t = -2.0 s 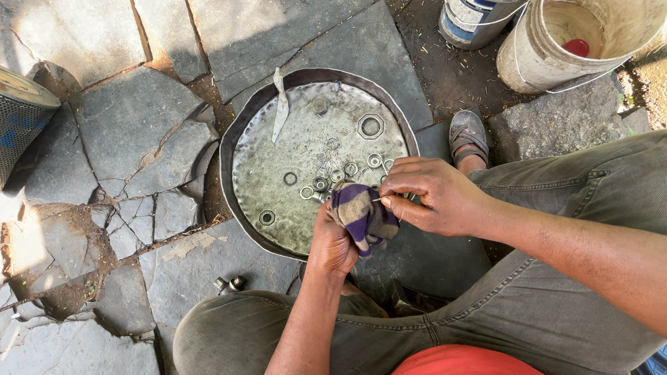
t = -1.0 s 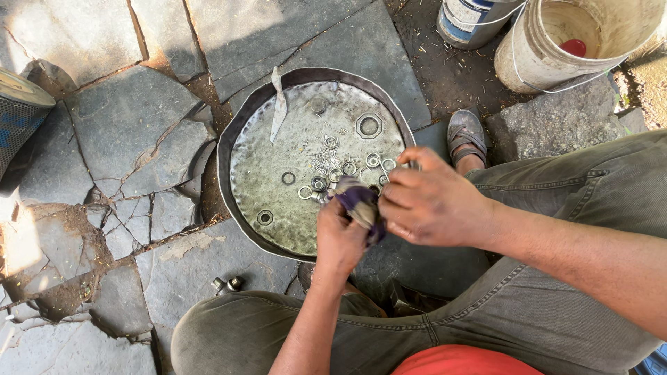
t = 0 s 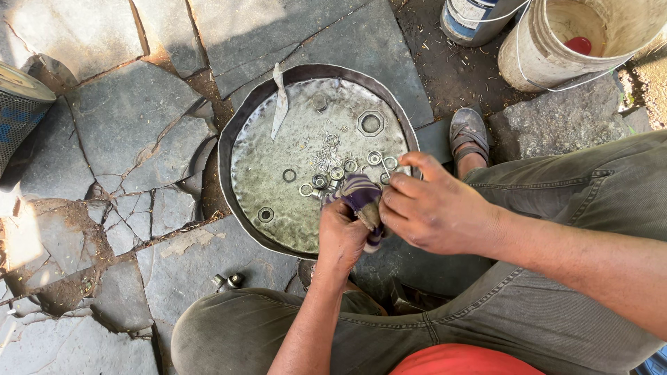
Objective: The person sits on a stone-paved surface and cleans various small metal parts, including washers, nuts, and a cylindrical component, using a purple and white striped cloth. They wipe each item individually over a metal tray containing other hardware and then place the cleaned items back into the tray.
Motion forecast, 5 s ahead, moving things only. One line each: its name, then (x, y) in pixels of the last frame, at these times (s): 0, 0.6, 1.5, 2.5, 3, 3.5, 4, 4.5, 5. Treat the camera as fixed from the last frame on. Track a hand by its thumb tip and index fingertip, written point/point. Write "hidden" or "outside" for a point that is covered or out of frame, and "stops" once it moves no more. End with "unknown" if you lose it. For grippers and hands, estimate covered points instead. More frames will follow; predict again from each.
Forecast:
purple striped cloth: (361, 203) (363, 215) (357, 209) (351, 212) (217, 213) (207, 209) (213, 199) (235, 200) (115, 199)
small metal pin: (376, 196) (376, 195) (380, 194) (384, 183) hidden hidden hidden hidden hidden
left hand: (378, 209)/(377, 207) (356, 202)/(360, 192) (356, 200)/(357, 181) (318, 197)/(334, 179) (171, 226)/(192, 190) (159, 210)/(163, 185) (170, 199)/(190, 188) (263, 139)/(255, 136) (49, 241)/(33, 232)
right hand: (396, 224)/(387, 205) (387, 203)/(380, 192) (393, 202)/(381, 190) (393, 187)/(389, 179) (390, 162)/(392, 156) (366, 152)/(365, 141) (351, 188)/(346, 172) outside (400, 98)/(372, 98)

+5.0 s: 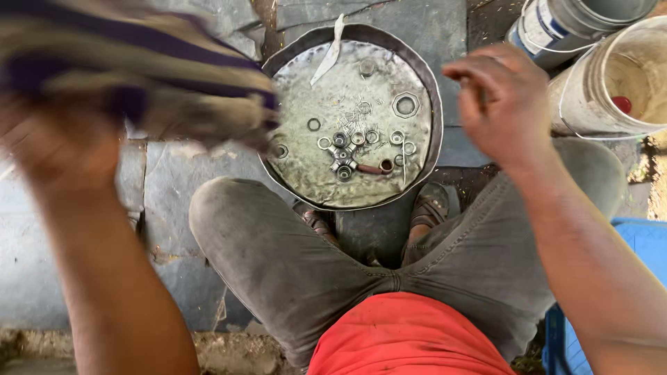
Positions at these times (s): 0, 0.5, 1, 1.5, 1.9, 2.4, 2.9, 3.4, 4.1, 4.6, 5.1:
purple striped cloth: (141, 73) (61, 179) (49, 200) (35, 222) (158, 99) (326, 183) (322, 159) (345, 157) (325, 142) stops
cylindrical metal cup: (387, 166) (387, 166) (387, 166) (356, 132) (361, 68) (367, 94) (365, 90) (350, 99) (257, 43) (240, 22) (259, 27)
thin metal pick tool: (403, 164) (403, 164) (403, 164) (403, 164) (403, 164) (403, 164) (403, 164) (403, 164) (403, 164) (393, 144) hidden
left hand: (64, 84)/(49, 69) (26, 154)/(13, 139) (72, 277)/(68, 263) (61, 287)/(60, 266) (126, 108)/(138, 91) (313, 179)/(309, 180) (323, 177)/(321, 177) (338, 131)/(348, 135) (272, 61)/(301, 75) (270, 45)/(299, 59) (282, 46)/(308, 61)
right hand: (466, 79)/(443, 68) (390, 145)/(384, 139) (376, 158)/(362, 149) (367, 145)/(364, 134) (389, 96)/(377, 70) (385, 127)/(377, 102) (385, 128)/(378, 99) (366, 145)/(359, 116) (400, 148)/(405, 144) (391, 148)/(394, 152) (441, 137)/(435, 136)

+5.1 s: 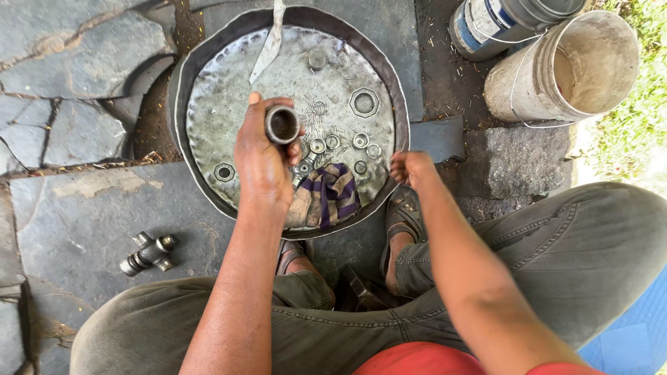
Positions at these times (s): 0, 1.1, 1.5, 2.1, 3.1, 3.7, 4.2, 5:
purple striped cloth: (325, 197) (361, 208) (342, 155) (276, 132) (528, 172) (559, 142) (382, 233) (513, 163)
cylindrical metal cup: (282, 125) (305, 172) (312, 186) (271, 166) (321, 164) (276, 147) (260, 148) (243, 331)
thin metal pick tool: hidden (395, 183) (385, 193) (366, 211) outside outside (586, 274) (568, 153)
left hand: (251, 94)/(288, 108) (356, 197)/(354, 184) (328, 157)/(331, 159) (257, 116)/(275, 130) (307, 144)/(327, 136) (242, 124)/(278, 122) (227, 126)/(257, 126) (201, 334)/(233, 302)
right hand: (412, 148)/(406, 148) (370, 181)/(369, 178) (380, 173)/(367, 170) (360, 187)/(350, 188) (600, 97)/(598, 97) outside (426, 122)/(418, 113) (451, 95)/(456, 93)

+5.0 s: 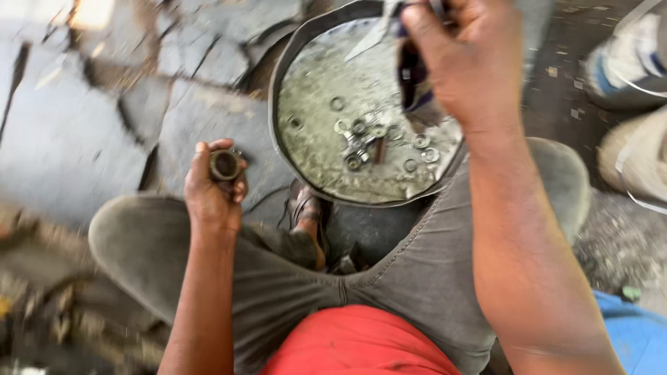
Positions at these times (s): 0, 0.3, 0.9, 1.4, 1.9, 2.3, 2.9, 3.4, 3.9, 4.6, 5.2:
purple striped cloth: (419, 73) (380, 120) (239, 141) (271, 163) (315, 162) (325, 184) stops
cylindrical metal cup: (224, 166) (207, 190) outside outside (230, 34) (272, 70) (318, 119) (327, 116) (331, 122) (334, 129) (335, 144)
thin metal pick tool: (414, 2) (420, 1) (351, 132) (321, 190) (340, 189) (358, 177) (429, 133) (398, 164) (372, 171) (361, 156) (385, 169)
left hand: (199, 143)/(229, 144) (172, 170)/(208, 165) outside outside outside/(238, 3) (255, 35)/(282, 49) (306, 76)/(340, 102) (311, 86)/(342, 109) (316, 90)/(346, 111) (319, 95)/(351, 120) (337, 110)/(352, 133)
right hand: (412, 18)/(417, 18) (404, 29)/(408, 31) (314, 173)/(319, 169) (326, 200)/(339, 199) (356, 194)/(357, 183) (374, 145)/(371, 133) (436, 157)/(418, 112) (392, 171)/(382, 143) (368, 181)/(347, 147) (370, 186)/(350, 155) (378, 173)/(362, 160)

